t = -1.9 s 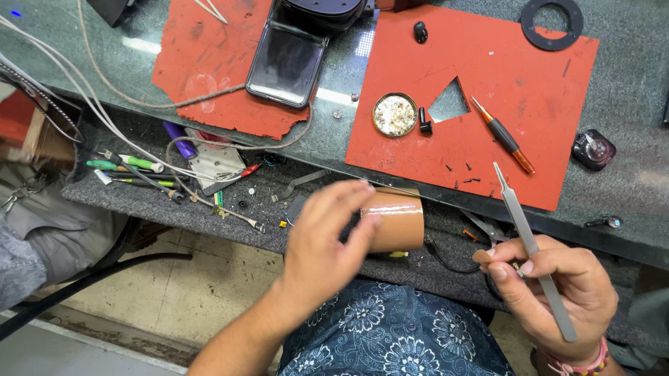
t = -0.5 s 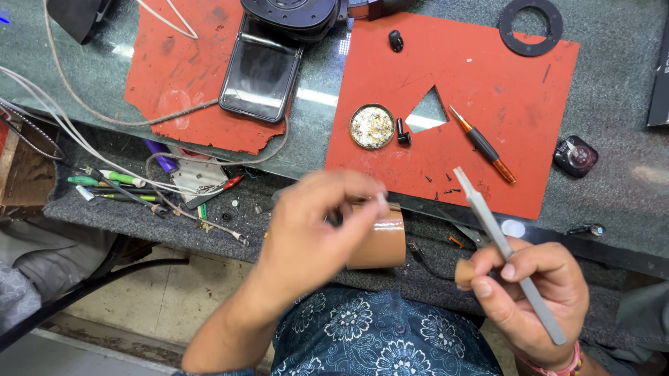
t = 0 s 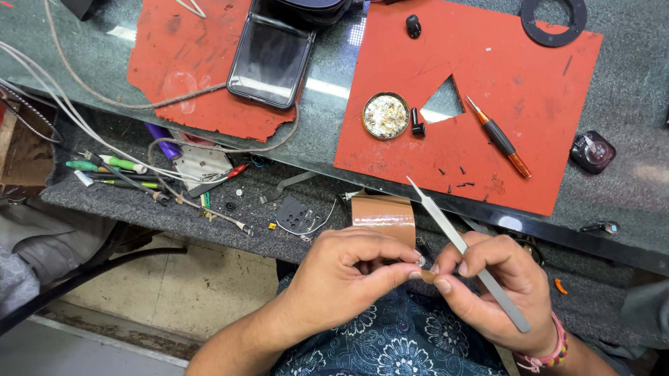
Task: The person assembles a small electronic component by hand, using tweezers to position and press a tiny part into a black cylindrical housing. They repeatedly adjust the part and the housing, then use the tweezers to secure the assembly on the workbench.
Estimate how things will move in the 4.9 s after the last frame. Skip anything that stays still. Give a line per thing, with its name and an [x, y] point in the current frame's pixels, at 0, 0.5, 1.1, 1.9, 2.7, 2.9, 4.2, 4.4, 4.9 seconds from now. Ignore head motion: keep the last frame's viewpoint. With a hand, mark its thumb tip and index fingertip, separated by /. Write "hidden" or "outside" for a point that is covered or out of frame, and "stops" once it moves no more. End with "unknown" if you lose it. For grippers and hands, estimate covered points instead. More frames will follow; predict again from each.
metal tweezers: [470, 257] [462, 252] [472, 294] [461, 295] [467, 276] [470, 275] [595, 211] [602, 211] [617, 212]
small piece of brown tape: [426, 276] [429, 273] [419, 269] [427, 299] [425, 276] [423, 274] [369, 248] [366, 241] [372, 235]
tiny round electronic component: [421, 261] [431, 261] hidden hidden hidden hidden [378, 246] [376, 239] [381, 227]
left hand: [411, 272]/[414, 258] [415, 287]/[421, 264] [409, 266]/[400, 234] [417, 295]/[425, 287] [413, 283]/[420, 270] [409, 287]/[424, 270] [368, 257]/[367, 247] [363, 250]/[361, 237] [370, 249]/[371, 232]
right hand: [444, 285]/[467, 272] [436, 276]/[459, 266] [416, 289]/[461, 305] [426, 316]/[455, 314] [422, 285]/[467, 287] [420, 285]/[468, 286] [576, 226]/[584, 226] unknown

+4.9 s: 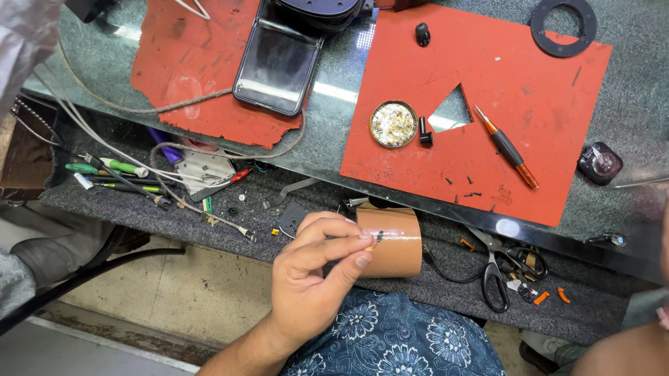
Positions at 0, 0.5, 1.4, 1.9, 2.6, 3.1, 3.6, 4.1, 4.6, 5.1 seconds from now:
small piece of brown tape: [370, 244] hidden hidden hidden [374, 325] [389, 314] [400, 321] [401, 325] [397, 332] [400, 351]
tiny round electronic component: [378, 236] [323, 259] hidden hidden [390, 315] [403, 329] [409, 338] [406, 340] [407, 337] [407, 347]
left hand: [368, 258]/[369, 242] [311, 284]/[308, 273] [165, 332]/[149, 332] [183, 329]/[161, 328] [370, 335]/[368, 317] [380, 322]/[383, 308] [386, 320]/[396, 312] [387, 327]/[398, 314] [386, 346]/[396, 330] [391, 366]/[392, 354]

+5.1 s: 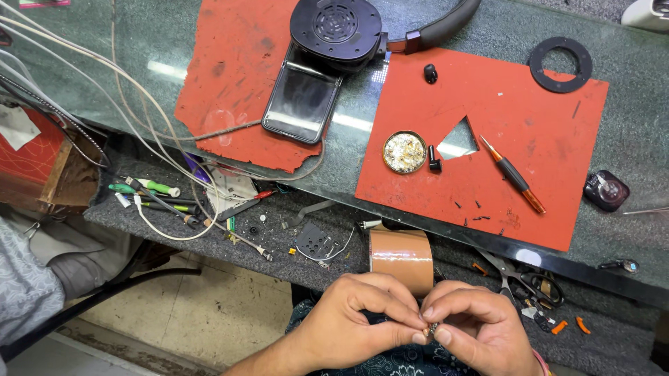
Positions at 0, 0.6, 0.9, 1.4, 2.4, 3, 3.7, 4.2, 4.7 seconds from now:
small piece of brown tape: [426, 331] [427, 309] [427, 305] [424, 304] [425, 305] [428, 299] [425, 302] [426, 311] [426, 312]
tiny round electronic component: [433, 328] [431, 315] [429, 312] [429, 312] [431, 311] [428, 313] [429, 309] [427, 314] [428, 316]
left hand: [419, 339]/[420, 328] [417, 314]/[427, 302] [418, 310]/[423, 300] [415, 312]/[412, 303] [416, 306]/[425, 303] [415, 305]/[425, 294] [408, 306]/[423, 297] [417, 318]/[422, 305] [414, 313]/[420, 306]
right hand: [439, 332]/[432, 321] [444, 321]/[437, 308] [441, 322]/[444, 294] [439, 319]/[442, 299] [441, 318]/[439, 304] [438, 317]/[433, 305] [439, 313]/[436, 297] [431, 313]/[428, 298] [435, 318]/[429, 304]

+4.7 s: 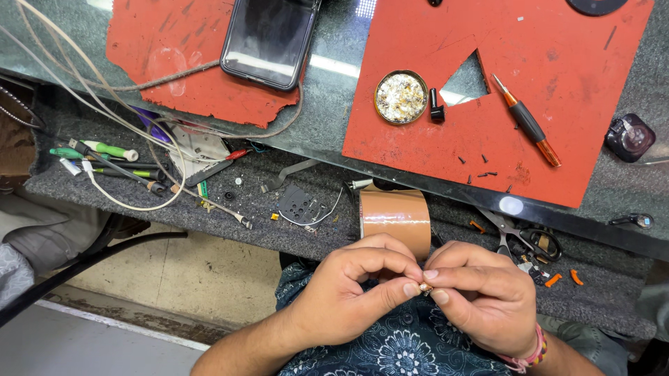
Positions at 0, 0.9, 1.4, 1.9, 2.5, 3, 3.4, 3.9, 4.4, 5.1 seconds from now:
small piece of brown tape: [425, 287] [434, 283] [451, 263] [476, 265] [476, 298] [482, 306] [469, 309] [458, 307] [456, 308] [467, 301]
tiny round electronic component: [428, 291] [438, 285] [450, 266] [478, 267] [485, 304] [488, 319] [476, 323] [465, 321] [464, 321] [473, 316]
black earbud housing with stem: [436, 108] [436, 108] [436, 108] [437, 119] [447, 255] [447, 275] [445, 271] [444, 265] [442, 266] [438, 270]
left hand: [412, 289]/[420, 280] [417, 291]/[428, 276] [412, 210]/[416, 186] [431, 142]/[437, 115] [426, 261]/[446, 243] [431, 280]/[445, 261] [428, 278]/[444, 257] [431, 284]/[433, 257] [430, 284]/[432, 258] [427, 285]/[432, 263]
right hand: [435, 292]/[429, 278] [440, 285]/[443, 272] [456, 268]/[459, 257] [482, 271]/[478, 257] [493, 307]/[491, 292] [496, 321]/[499, 302] [483, 323]/[486, 304] [467, 319]/[473, 302] [466, 322]/[471, 303] [480, 315]/[482, 298]

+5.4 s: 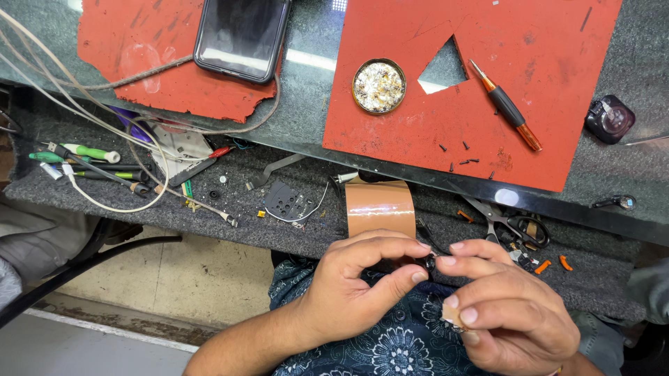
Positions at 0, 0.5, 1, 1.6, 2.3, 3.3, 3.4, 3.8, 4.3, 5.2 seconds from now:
small piece of brown tape: [452, 312] [446, 307] [458, 276] [439, 274] [437, 273] [432, 279] [439, 280] [442, 271] [430, 266] [438, 265]
tiny round electronic component: [457, 327] [453, 322] [463, 283] [442, 277] [442, 276] [444, 275] [449, 277] [453, 281] [441, 280] [435, 259]
right hand: [465, 323]/[474, 308] [451, 315]/[464, 304] [473, 282]/[465, 275] [452, 277]/[449, 262] [455, 275]/[462, 260] [456, 277]/[466, 262] [460, 278]/[459, 261] [461, 284]/[460, 272] [449, 283]/[447, 271] [447, 269]/[448, 256]

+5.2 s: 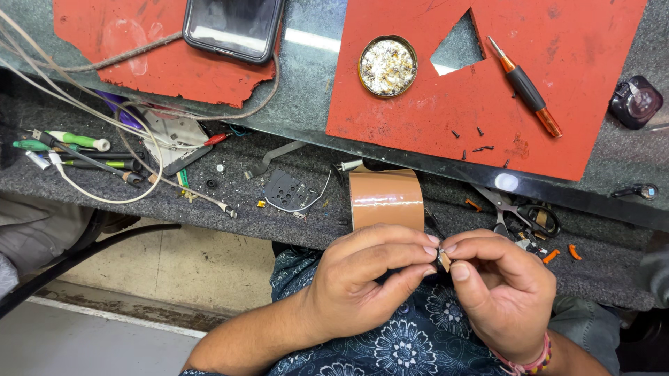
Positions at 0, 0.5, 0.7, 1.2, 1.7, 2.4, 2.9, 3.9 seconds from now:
small piece of brown tape: [445, 261] [441, 257] [447, 256] [453, 263] [445, 266] [432, 267] [444, 277] [435, 257]
tiny round electronic component: [442, 255] [440, 253] [443, 255] hidden hidden [455, 274] [469, 275] hidden
black earbud housing with stem: [439, 261] [435, 260] [439, 261] hidden hidden hidden [426, 253] [419, 241]
left hand: [426, 272]/[429, 256] [428, 271]/[427, 254] [431, 271]/[428, 249] [416, 277]/[444, 253] [424, 280]/[439, 255] [422, 278]/[425, 258] [420, 270]/[417, 240] [413, 277]/[425, 254]
right hand: [455, 266]/[455, 252] [443, 262]/[453, 248] [455, 263]/[462, 253] [465, 264]/[463, 256] [461, 266]/[456, 246] [433, 276]/[442, 254] [453, 280]/[450, 270] [447, 260]/[441, 260]

